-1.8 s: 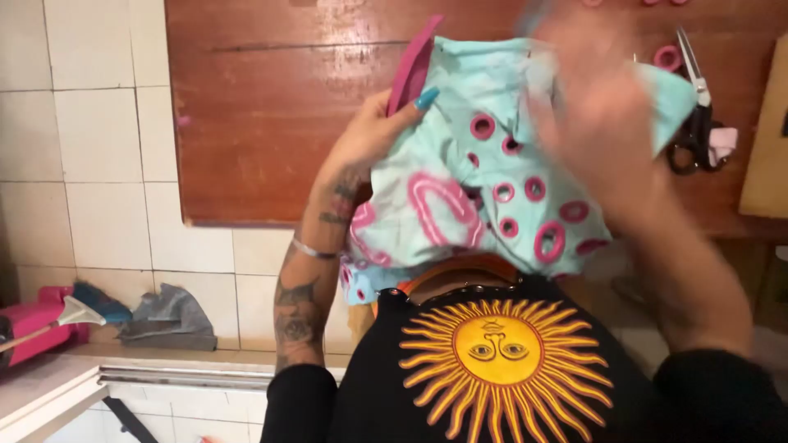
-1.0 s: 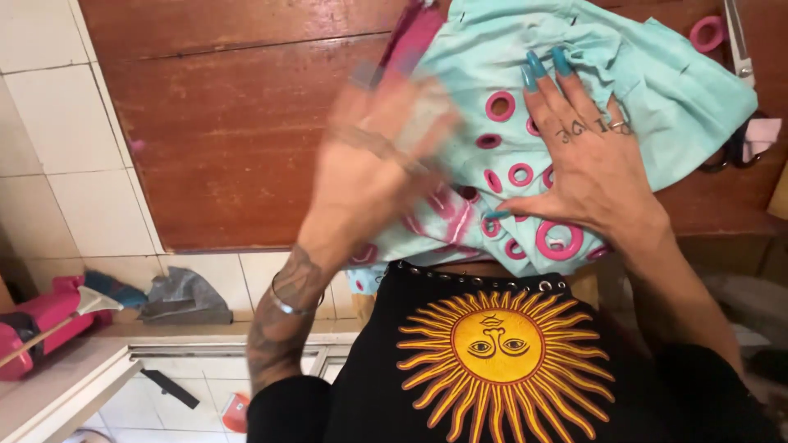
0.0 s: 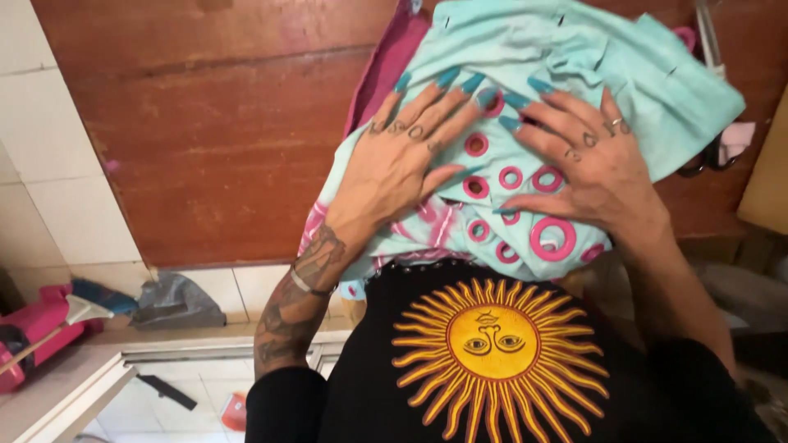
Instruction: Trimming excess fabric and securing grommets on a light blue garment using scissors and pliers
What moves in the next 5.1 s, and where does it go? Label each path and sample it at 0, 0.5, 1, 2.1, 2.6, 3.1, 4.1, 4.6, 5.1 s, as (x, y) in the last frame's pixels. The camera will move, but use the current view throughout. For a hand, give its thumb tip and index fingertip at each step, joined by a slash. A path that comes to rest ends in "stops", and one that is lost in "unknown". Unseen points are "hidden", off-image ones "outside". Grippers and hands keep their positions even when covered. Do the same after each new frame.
light blue garment with pink grommets: (523, 135) (526, 128) (537, 139) (532, 154) (531, 148) (522, 148) (510, 149) stops
large black-handled scissors: (715, 71) (715, 71) (715, 71) (729, 83) (732, 127) (736, 175) (734, 186) (710, 186) (561, 116)
left hand: (465, 171)/(477, 105) (461, 170)/(485, 112) (381, 149)/(351, 100) (431, 194)/(440, 147) (389, 148)/(347, 103) (472, 202)/(468, 136) (364, 151)/(318, 118) (400, 144)/(375, 138) (432, 205)/(414, 132)
right hand: (502, 209)/(519, 131) (504, 204)/(516, 127) (528, 199)/(561, 150) (686, 133)/(751, 138) unknown

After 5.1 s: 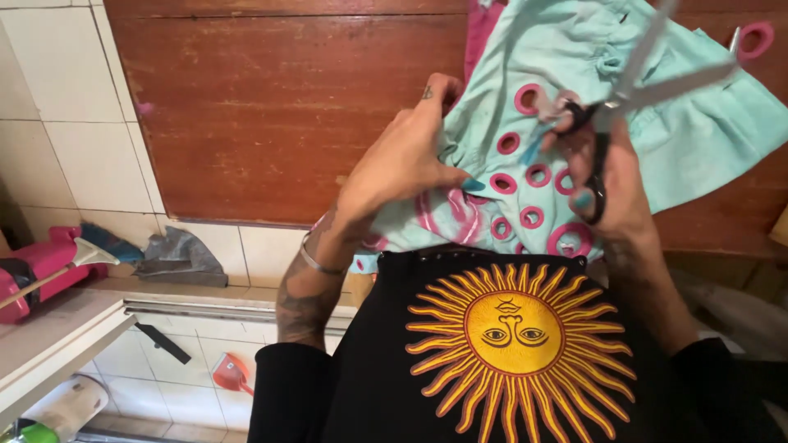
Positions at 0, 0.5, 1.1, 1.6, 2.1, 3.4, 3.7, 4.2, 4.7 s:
light blue garment with pink grommets: (560, 133) (535, 143) (538, 145) (555, 145) (546, 152) (558, 160) (572, 157) (580, 156) (573, 154)
large black-handled scissors: (612, 108) (633, 85) (660, 81) (730, 153) (609, 172) (591, 155) (593, 153) (596, 155) (562, 214)
left hand: (468, 183)/(461, 104) (399, 168)/(386, 104) (453, 98)/(454, 82) (467, 102)/(472, 84) (452, 130)/(453, 86) (467, 131)/(456, 106) (474, 133)/(459, 112) (473, 131)/(464, 105) (463, 125)/(460, 91)
right hand: (602, 138)/(576, 101) (606, 131)/(590, 95) (654, 179)/(619, 97) (656, 228)/(705, 169) (601, 221)/(656, 189) (648, 200)/(679, 182) (660, 185)/(695, 184) (611, 212)/(689, 179) (598, 277)/(584, 267)

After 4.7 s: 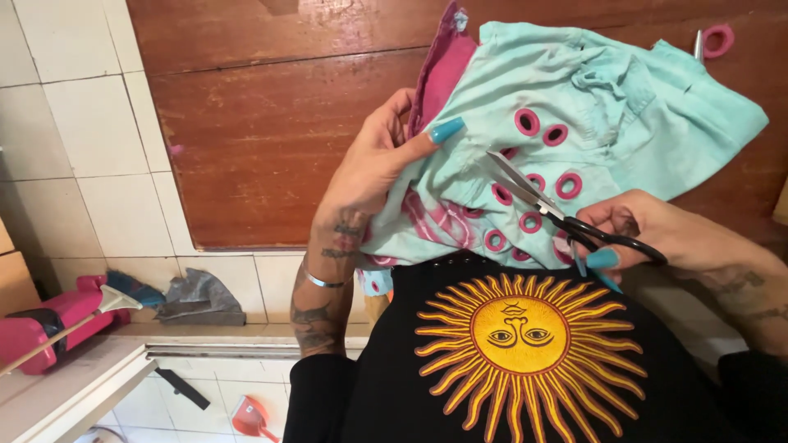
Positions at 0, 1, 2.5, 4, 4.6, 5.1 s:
light blue garment with pink grommets: (544, 148) (544, 147) (538, 148) (510, 161) (526, 158) (529, 159)
large black-handled scissors: (550, 209) (542, 197) (558, 193) (596, 159) (598, 167) (589, 165)
left hand: (446, 131)/(442, 105) (444, 132)/(446, 102) (445, 123)/(450, 95) (441, 153)/(441, 108) (454, 146)/(456, 108) (454, 144)/(453, 108)
right hand: (590, 262)/(578, 257) (565, 254)/(566, 246) (570, 257)/(584, 241) (639, 200)/(662, 152) (648, 201)/(665, 164) (644, 196)/(656, 162)

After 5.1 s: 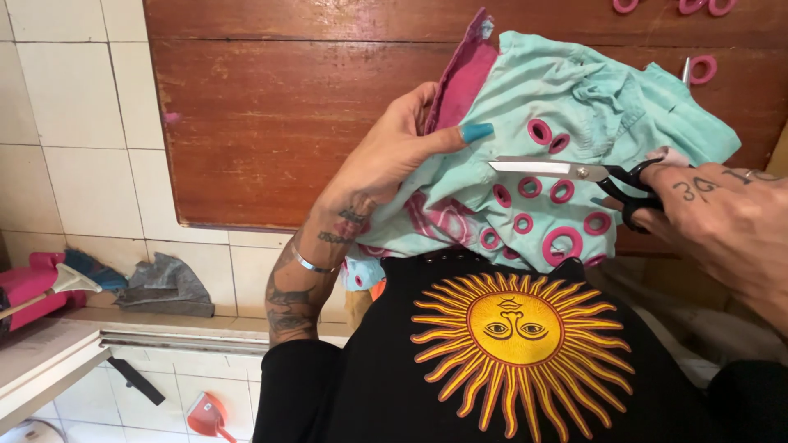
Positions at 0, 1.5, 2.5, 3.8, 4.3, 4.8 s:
light blue garment with pink grommets: (545, 154) (556, 154) (538, 157) (532, 155) stops
large black-handled scissors: (591, 172) (562, 193) (607, 152) (617, 154) stops
right hand: (640, 206)/(654, 173) (556, 233)/(603, 209) (639, 161)/(683, 151) (654, 170)/(689, 147) (651, 172)/(691, 145) (659, 174)/(690, 144)

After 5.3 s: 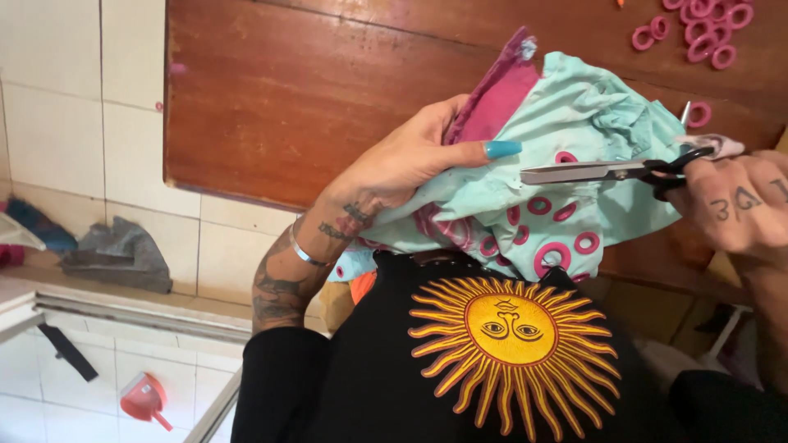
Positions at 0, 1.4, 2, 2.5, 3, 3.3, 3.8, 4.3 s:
light blue garment with pink grommets: (544, 166) (496, 189) (495, 192) (490, 190) (491, 187) (516, 172) (564, 171) (571, 165)
large black-handled scissors: (622, 170) (602, 134) (597, 141) (596, 136) (586, 143) (697, 52) (785, 156) (781, 62)
left hand: (500, 151)/(509, 119) (486, 183)/(507, 149) (487, 182)/(496, 155) (485, 179)/(495, 154) (484, 174)/(495, 148) (456, 103)/(458, 91) (472, 121)/(465, 103) (482, 110)/(475, 99)
right hand: (658, 189)/(688, 165) (608, 113)/(661, 96) (612, 141)/(647, 104) (620, 136)/(645, 100) (619, 130)/(638, 106) (662, 100)/(732, 109) (740, 195)/(766, 197) (759, 108)/outside

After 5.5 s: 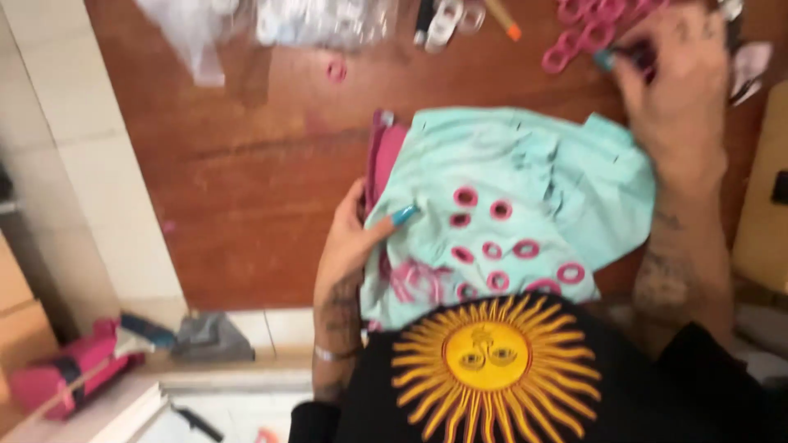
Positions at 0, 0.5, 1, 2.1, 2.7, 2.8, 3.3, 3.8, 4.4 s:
light blue garment with pink grommets: (499, 209) (493, 217) (492, 227) (509, 220) (510, 217) (510, 218) (513, 219) (510, 217) (504, 214)
pink grommet ring: hidden hidden hidden (754, 83) (773, 23) stops
pink grommet ring: hidden hidden hidden (649, 33) (649, 33) (649, 33) (649, 33) (649, 33) (626, 25)
left hand: (402, 213)/(390, 182) (402, 236)/(385, 193) (403, 238)/(383, 203) (418, 224)/(399, 202) (422, 221)/(404, 200) (424, 221)/(405, 198) (423, 219)/(406, 197) (422, 220)/(401, 203) (415, 218)/(394, 202)

